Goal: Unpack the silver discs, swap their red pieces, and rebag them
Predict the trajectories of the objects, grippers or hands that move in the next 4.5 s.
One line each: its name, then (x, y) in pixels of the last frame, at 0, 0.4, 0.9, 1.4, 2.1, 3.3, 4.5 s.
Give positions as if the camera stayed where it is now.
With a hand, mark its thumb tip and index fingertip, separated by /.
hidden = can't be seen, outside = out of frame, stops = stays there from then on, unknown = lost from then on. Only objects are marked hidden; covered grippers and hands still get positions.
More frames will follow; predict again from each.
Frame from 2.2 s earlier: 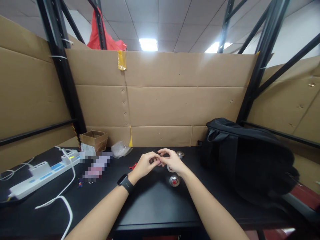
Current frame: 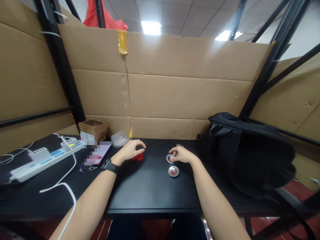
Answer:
silver metal disc: (170, 159) (161, 152) (158, 150) (159, 150) (179, 147) hidden (180, 146)
silver metal disc: (174, 171) (174, 171) (174, 171) (174, 171) (174, 171) (165, 155) (160, 151)
small red piece: (171, 159) (160, 153) (157, 151) (155, 150) (140, 153) hidden hidden
small red piece: (174, 173) (174, 173) (174, 173) (174, 173) (174, 173) (164, 156) (158, 151)
left hand: (144, 150)/(145, 149) (159, 153)/(162, 152) (158, 152)/(159, 152) (154, 149)/(157, 150) (141, 153)/(141, 153) (162, 157)/(165, 155) (156, 149)/(156, 148)
right hand: (171, 162)/(169, 155) (161, 152)/(162, 149) (155, 153)/(160, 150) (154, 155)/(158, 146) (178, 147)/(179, 144) (164, 153)/(162, 150) (156, 159)/(155, 148)

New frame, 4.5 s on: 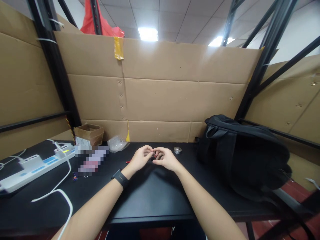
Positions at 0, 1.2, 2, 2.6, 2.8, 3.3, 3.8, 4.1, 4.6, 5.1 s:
silver metal disc: (158, 155) (167, 146) (177, 150) stops
small red piece: (155, 155) (144, 151) (136, 159) hidden hidden hidden hidden hidden hidden hidden
left hand: (154, 153)/(153, 152) (145, 149)/(145, 150) (136, 159)/(137, 159) (137, 155)/(139, 154) (138, 155)/(140, 155) (139, 157)/(140, 159) (139, 155)/(140, 158) (139, 155)/(139, 157) (139, 155)/(140, 158) (138, 153)/(139, 155)
right hand: (153, 163)/(152, 152) (166, 150)/(167, 144) (177, 152)/(176, 148) (177, 153)/(176, 147) (176, 153)/(176, 147) (176, 152)/(176, 148) (177, 153)/(176, 147) (177, 153)/(176, 147) (177, 153)/(176, 147) (178, 149)/(177, 146)

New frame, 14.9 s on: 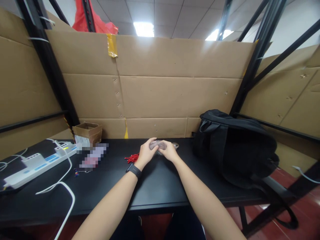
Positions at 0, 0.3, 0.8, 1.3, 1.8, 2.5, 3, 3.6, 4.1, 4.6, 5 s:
clear plastic bag: (158, 146) (159, 149) (158, 148) (159, 148) (159, 148) (158, 147) (156, 145) (117, 139) (120, 138) (115, 139) (115, 139)
left hand: (157, 147)/(157, 140) (156, 148)/(159, 142) (156, 150)/(158, 144) (156, 149)/(160, 141) (155, 149)/(159, 143) (156, 149)/(156, 140) (153, 144)/(152, 139) (117, 139)/(111, 134) (122, 133)/(119, 130) (137, 145)/(139, 145) (136, 145)/(138, 145)
right hand: (159, 149)/(158, 143) (159, 149)/(158, 142) (160, 147)/(159, 146) (161, 147)/(158, 141) (160, 146)/(158, 142) (158, 147)/(159, 145) (159, 144)/(160, 141) (165, 141)/(165, 136) (174, 143)/(173, 139) (174, 149)/(172, 142) (174, 148)/(173, 141)

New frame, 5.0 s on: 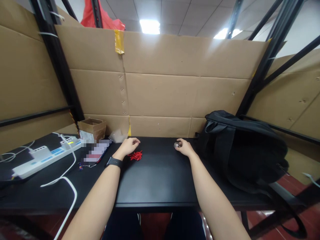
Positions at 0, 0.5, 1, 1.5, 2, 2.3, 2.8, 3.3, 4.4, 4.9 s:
left hand: (139, 144)/(140, 144) (140, 147)/(141, 146) (141, 146)/(143, 146) (142, 148)/(143, 148) (142, 148)/(143, 147) (141, 148)/(142, 147) (140, 148)/(141, 147) (139, 146)/(140, 141) (141, 152)/(140, 152) (140, 153)/(140, 151)
right hand: (176, 149)/(176, 141) (175, 149)/(177, 140) (176, 149)/(178, 141) (177, 149)/(178, 141) (177, 148)/(177, 140) (176, 150)/(176, 141) (178, 148)/(176, 145) (163, 153)/(164, 144) (177, 146)/(177, 143) (178, 146)/(177, 142)

